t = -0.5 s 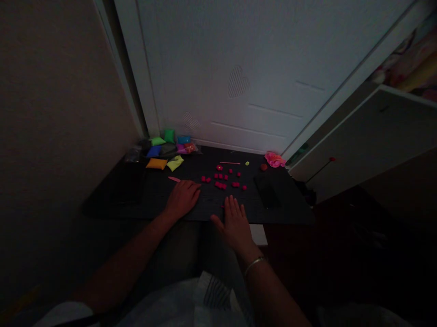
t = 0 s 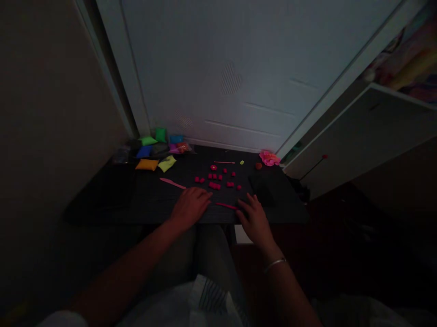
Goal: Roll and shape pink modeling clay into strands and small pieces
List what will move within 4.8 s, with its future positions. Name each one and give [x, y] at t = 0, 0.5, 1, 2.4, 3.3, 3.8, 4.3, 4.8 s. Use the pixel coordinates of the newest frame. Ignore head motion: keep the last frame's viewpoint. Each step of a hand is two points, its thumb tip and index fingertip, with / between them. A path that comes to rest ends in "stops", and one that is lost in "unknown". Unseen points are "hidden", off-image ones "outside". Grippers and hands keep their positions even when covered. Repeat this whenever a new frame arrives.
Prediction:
long pink clay strand: [226, 206] [215, 202] hidden [218, 207] [213, 211] [213, 208] [213, 204] [216, 203]
left hand: [209, 202]/[212, 195] [206, 205]/[209, 198] [214, 222]/[218, 205] [207, 219]/[213, 201] [208, 223]/[212, 205] [207, 220]/[211, 204] [202, 205]/[203, 201] [211, 200]/[210, 201]
right hand: [238, 212]/[238, 202] [223, 207]/[220, 197] [221, 219]/[218, 204] [222, 219]/[226, 204] [215, 220]/[216, 205] [216, 216]/[218, 201] [227, 207]/[225, 202] [223, 207]/[221, 208]

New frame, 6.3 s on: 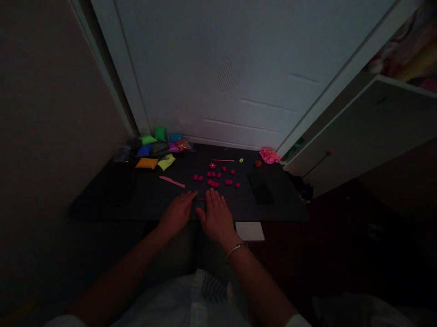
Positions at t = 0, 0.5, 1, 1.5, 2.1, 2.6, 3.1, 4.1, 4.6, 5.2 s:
long pink clay strand: [212, 200] [214, 202] [214, 209] [215, 208] [220, 207] [224, 205] [224, 205] [224, 205] [224, 205] [220, 204]
left hand: [190, 203]/[198, 194] [189, 203]/[196, 194] [189, 204]/[196, 194] [209, 218]/[213, 202] [211, 214]/[213, 200] [210, 216]/[214, 201] stops
right hand: [199, 214]/[208, 196] [199, 215]/[209, 198] [197, 221]/[207, 203] [219, 220]/[220, 204] [217, 215]/[218, 201] [261, 193]/[260, 185] [267, 194]/[267, 186] [266, 192]/[270, 188] [269, 185]/[265, 186] [229, 211]/[229, 199]

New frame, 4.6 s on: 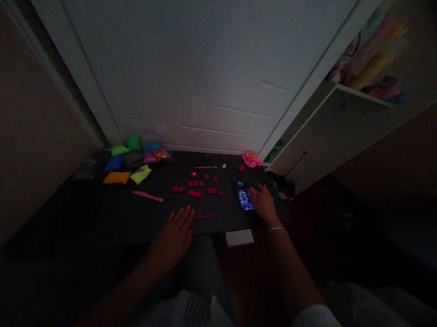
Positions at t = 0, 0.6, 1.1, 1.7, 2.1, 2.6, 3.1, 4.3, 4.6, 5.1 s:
long pink clay strand: [204, 216] [201, 217] [199, 217] [196, 218] [196, 215] [196, 220] [195, 215] [194, 214] [195, 214] [189, 217]
left hand: [190, 232]/[195, 214] [191, 234]/[194, 215] [191, 229]/[194, 212] [190, 231]/[193, 213] [191, 227]/[193, 210] [188, 234]/[192, 215] [188, 231]/[192, 213] [191, 214]/[192, 213] [193, 215]/[195, 213] [184, 225]/[189, 210]
right hand: [251, 191]/[248, 190] [211, 223]/[211, 209] [195, 225]/[198, 209] [196, 230]/[199, 212] [198, 226]/[201, 209] [202, 230]/[205, 212] [199, 227]/[200, 211] [199, 214]/[198, 213] [198, 214]/[197, 214] [193, 223]/[191, 207]

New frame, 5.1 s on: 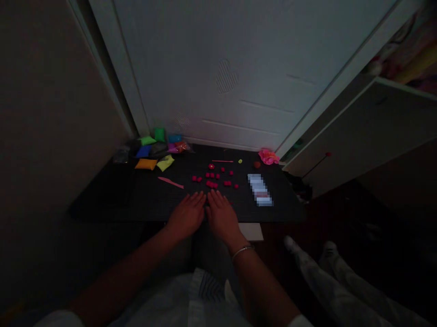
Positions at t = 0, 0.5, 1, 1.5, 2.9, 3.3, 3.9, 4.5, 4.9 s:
left hand: [201, 210]/[206, 198] [201, 218]/[206, 203] [180, 209]/[186, 192] [205, 195]/[203, 179] [207, 216]/[208, 199] [195, 190]/[196, 177] [187, 203]/[189, 199] [187, 203]/[189, 196] [182, 196]/[184, 188]
right hand: [209, 210]/[208, 196] [205, 217]/[207, 201] [229, 203]/[234, 188] [212, 195]/[218, 180] [215, 220]/[218, 203] [229, 201]/[231, 187] [226, 184]/[226, 182] [231, 206]/[224, 197] [228, 207]/[226, 196]

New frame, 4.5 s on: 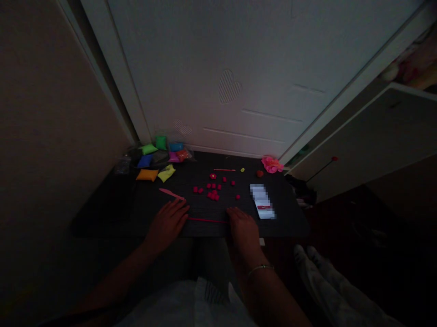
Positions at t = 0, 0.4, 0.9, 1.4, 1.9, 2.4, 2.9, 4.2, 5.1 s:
small pink clay piece: hidden hidden hidden hidden hidden hidden [232, 211] [209, 206] [210, 208]
left hand: [188, 216]/[190, 208] [183, 209]/[185, 200] [183, 209]/[184, 200] [182, 209]/[184, 199] [181, 209]/[184, 200] [181, 210]/[184, 200] [181, 210]/[184, 200] [204, 209]/[206, 206] [193, 210]/[193, 209]
right hand: [233, 219]/[226, 209] [229, 219]/[228, 207] [221, 219]/[228, 206] [220, 217]/[227, 204] [219, 217]/[226, 204] [222, 220]/[229, 206] [237, 212]/[237, 198] [212, 212]/[213, 205] [220, 210]/[220, 201]

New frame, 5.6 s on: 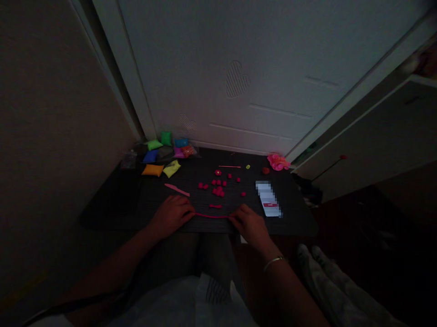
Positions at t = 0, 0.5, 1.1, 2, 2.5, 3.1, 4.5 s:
long pink clay strand: [212, 216] [214, 199] stops
left hand: [194, 213]/[194, 213] [198, 196]/[197, 197] [211, 199]/[211, 198] [212, 214]/[211, 213] [192, 207]/[198, 200] [186, 205]/[192, 196] [185, 205]/[192, 195]
right hand: [230, 216]/[230, 219] [232, 201]/[233, 203] [219, 200]/[219, 199] [216, 214]/[215, 214] [199, 230]/[208, 209] [189, 244]/[206, 217] [200, 209]/[207, 191]

